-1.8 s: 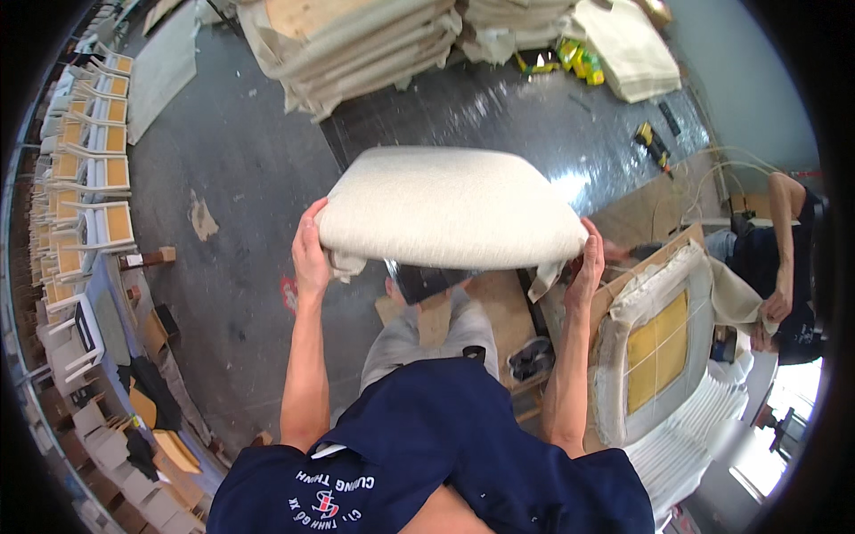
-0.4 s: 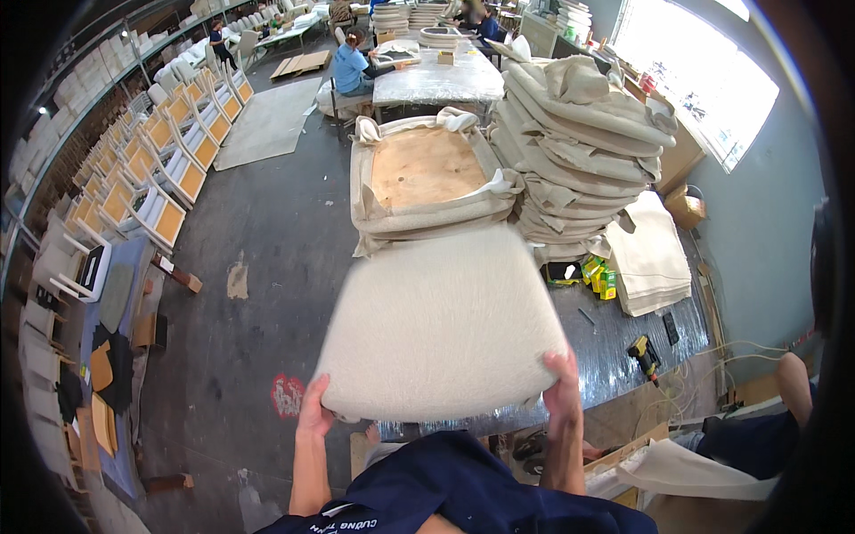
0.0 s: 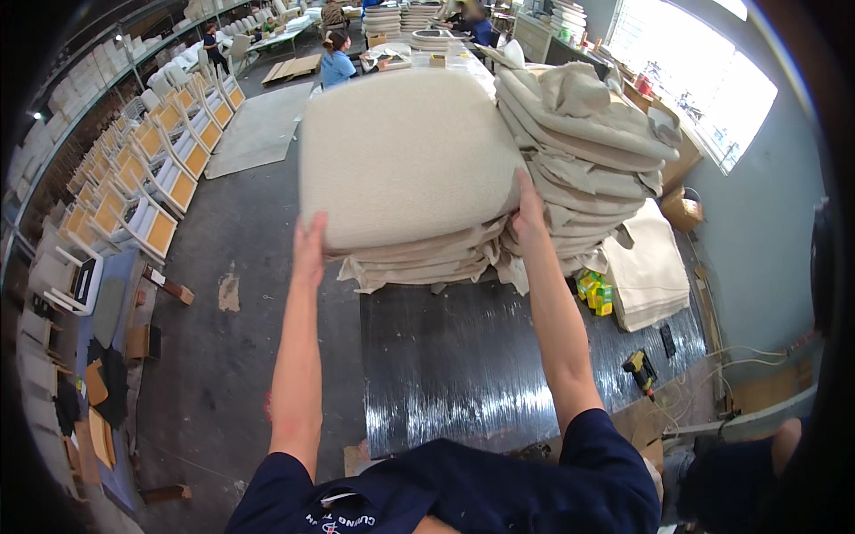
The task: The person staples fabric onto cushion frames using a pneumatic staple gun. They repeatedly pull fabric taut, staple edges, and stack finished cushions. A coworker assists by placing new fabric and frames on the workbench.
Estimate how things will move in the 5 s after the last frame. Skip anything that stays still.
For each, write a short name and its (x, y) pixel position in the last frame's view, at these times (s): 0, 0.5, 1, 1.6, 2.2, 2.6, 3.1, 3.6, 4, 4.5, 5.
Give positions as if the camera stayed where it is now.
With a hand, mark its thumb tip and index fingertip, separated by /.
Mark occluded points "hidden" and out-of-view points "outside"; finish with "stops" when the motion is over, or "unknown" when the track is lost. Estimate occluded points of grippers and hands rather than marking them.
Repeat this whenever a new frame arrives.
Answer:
beige upholstered seat cushion: (407, 160) (413, 179) (410, 183) (428, 179) stops
beige fabric sheet: (682, 497) (682, 497) (682, 497) (682, 497) (682, 497) (682, 497) (682, 497) outside outside outside (568, 513)
left hand: (318, 218)/(310, 211) (343, 215)/(332, 217) (339, 228)/(320, 226) (358, 397)/(359, 393) (314, 483)/(317, 481) (303, 444)/(308, 445) (422, 492)/(427, 492) (504, 513)/(512, 504) (512, 507)/(520, 494) (561, 525)/(570, 516) (568, 522)/(582, 512)
right hand: (513, 172)/(513, 179) (502, 193)/(514, 199) (495, 211)/(514, 211) (463, 384)/(475, 370) (439, 431)/(451, 424) (387, 488)/(388, 483) outside outside outside outside outside

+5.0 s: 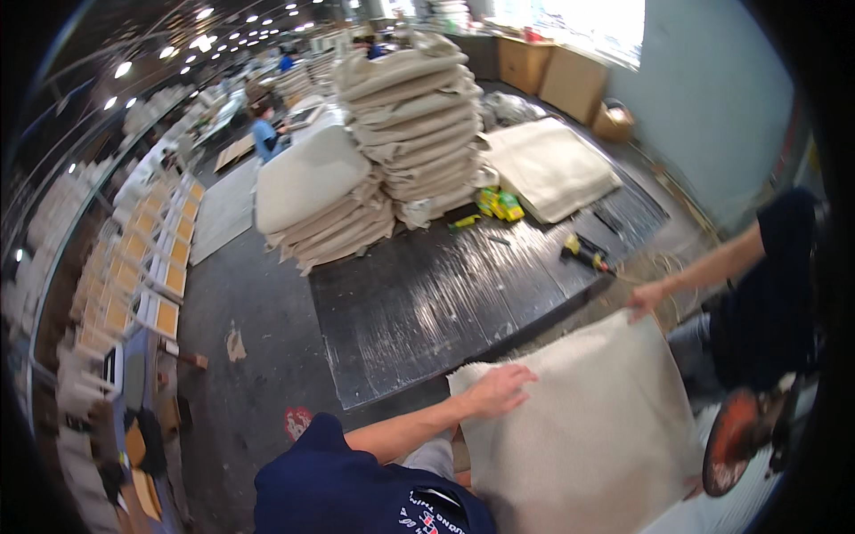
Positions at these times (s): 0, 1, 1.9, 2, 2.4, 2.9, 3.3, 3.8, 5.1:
left hand: (523, 398)/(534, 382) (568, 516)/(591, 505) (568, 506)/(586, 493) (570, 505)/(588, 494) (571, 495)/(584, 487) (559, 483)/(573, 480) (549, 479)/(561, 473) (558, 480)/(572, 478) (574, 477)/(583, 473)
right hand: outside (593, 511)/(620, 477) (589, 499)/(603, 465) (591, 499)/(605, 464) (588, 500)/(601, 460) (560, 479)/(586, 454) (549, 479)/(580, 459) (556, 480)/(589, 462) (523, 463)/(565, 442)

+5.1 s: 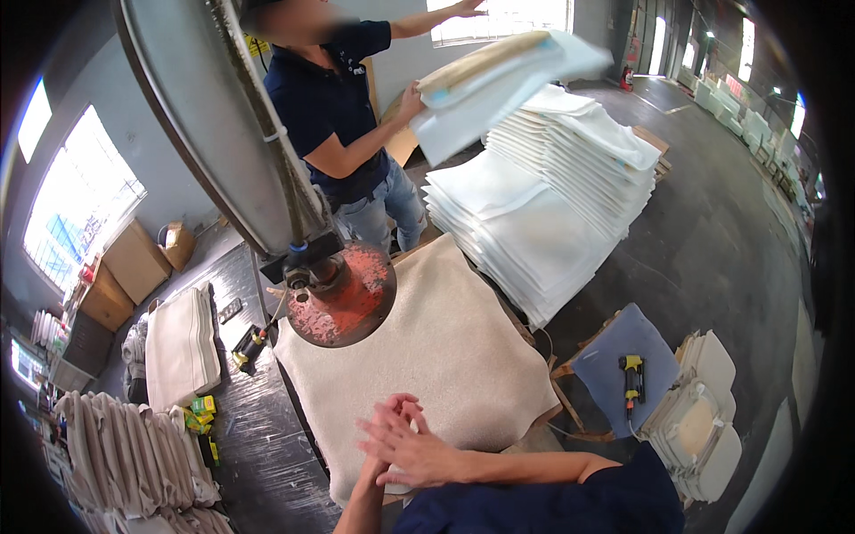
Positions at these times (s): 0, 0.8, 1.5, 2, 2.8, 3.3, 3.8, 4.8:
plywood seat board with white foam: (501, 83) (462, 253) (356, 344) (369, 367) (376, 382) (386, 370) stops
left hand: (412, 414)/(412, 402) (388, 371)/(402, 360) (319, 464)/(308, 442) (356, 453)/(341, 441) (361, 452)/(355, 450) (365, 442)/(362, 445) (365, 444)/(358, 454) (323, 394)/(314, 401)
right hand: (379, 473)/(359, 436) (552, 284)/(540, 283) (547, 318)/(532, 313) (531, 352)/(528, 339) (498, 325)/(501, 305) (497, 317)/(500, 297) (496, 315)/(498, 295) (501, 306)/(504, 295)

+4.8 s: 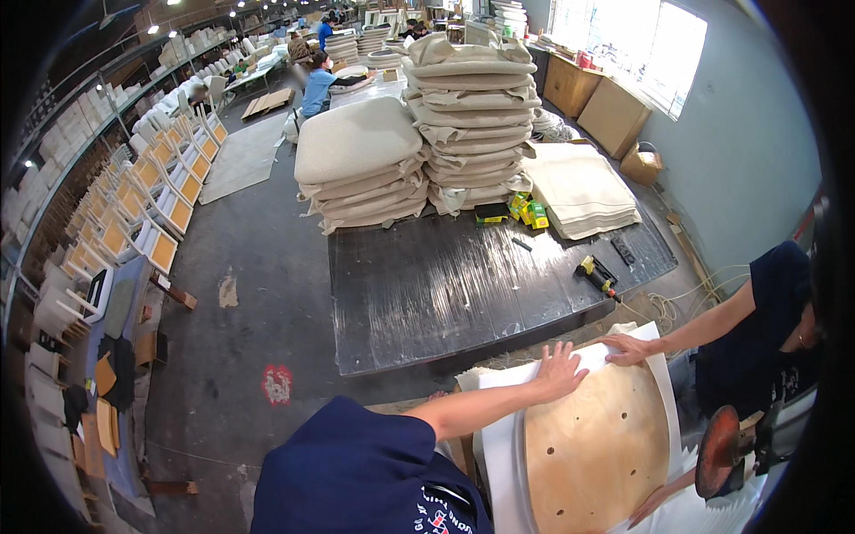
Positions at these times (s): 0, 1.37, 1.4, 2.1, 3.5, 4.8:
plywood seat board with white foam: (594, 441) (588, 446) (590, 450) (598, 463) (593, 452) (594, 452)
left hand: (586, 377)/(575, 363) (586, 378)/(582, 351) (588, 378)/(583, 350) (583, 365)/(579, 339) (591, 376)/(587, 350) (578, 376)/(584, 349)
right hand: outside outside outside (594, 530)/outside outside (585, 526)/outside

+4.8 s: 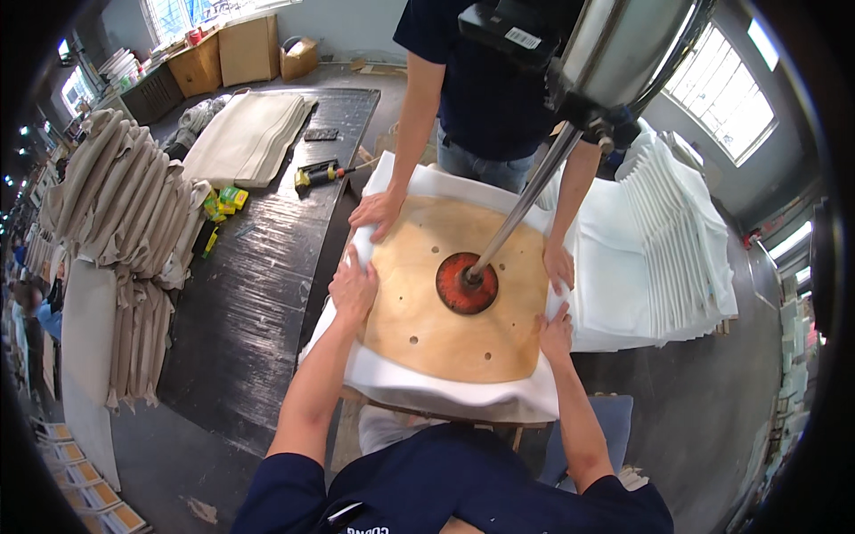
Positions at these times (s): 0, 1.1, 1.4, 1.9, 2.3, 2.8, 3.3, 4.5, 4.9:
beige fabric sheet: (346, 327) (346, 327) (346, 327) (346, 327) (346, 327) (469, 400) (503, 404) (515, 360) (532, 364)
yellow pneumatic staple gun: (593, 454) (593, 454) (593, 454) (593, 454) (593, 454) (585, 447) hidden (531, 382) (549, 400)
left hand: (372, 265)/(349, 245) (420, 322)/(397, 293) (424, 317)/(401, 287) (395, 400)/(395, 369) (502, 440)/(505, 431) (530, 382)/(546, 351) (518, 391)/(512, 389) (498, 364)/(495, 363) (514, 373)/(512, 361)
right hand: (542, 318)/(568, 305) (499, 339)/(524, 318) (505, 330)/(525, 314) (486, 449)/(500, 435) (556, 467)/(562, 461) (582, 442)/(585, 442) (574, 410)/(578, 403) (501, 420)/(517, 406) (519, 429)/(530, 411)

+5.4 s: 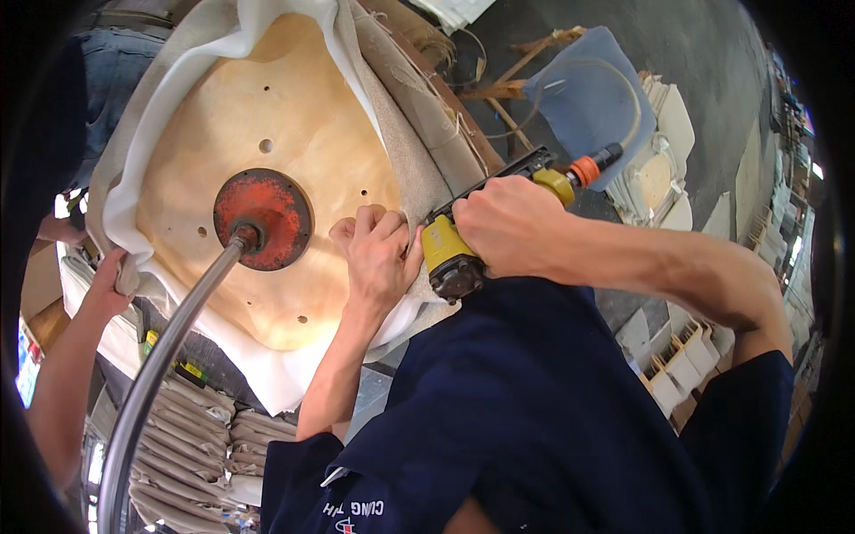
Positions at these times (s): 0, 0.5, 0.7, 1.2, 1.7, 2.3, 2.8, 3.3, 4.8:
beige fabric sheet: (414, 174) (415, 150) (411, 139) (408, 129) (445, 209) (402, 123) (371, 158) (347, 189) (377, 169)
yellow pneumatic staple gun: (474, 240) (513, 213) (500, 221) (464, 204) (418, 196) (464, 197) (534, 265) (531, 265) (479, 249)
left hand: (423, 231)/(407, 243) (427, 220)/(418, 236) (431, 222)/(426, 236) (432, 221)/(424, 229) (426, 223)/(419, 231) (425, 220)/(420, 229) (435, 234)/(421, 238) (396, 223)/(398, 237) (424, 194)/(401, 206)
right hand: (495, 250)/(486, 221) (522, 213)/(509, 186) (522, 208)/(493, 187) (493, 184)/(473, 169) (447, 182)/(436, 164) (488, 184)/(475, 164) (514, 268)/(513, 231) (503, 291)/(507, 260) (461, 287)/(468, 259)

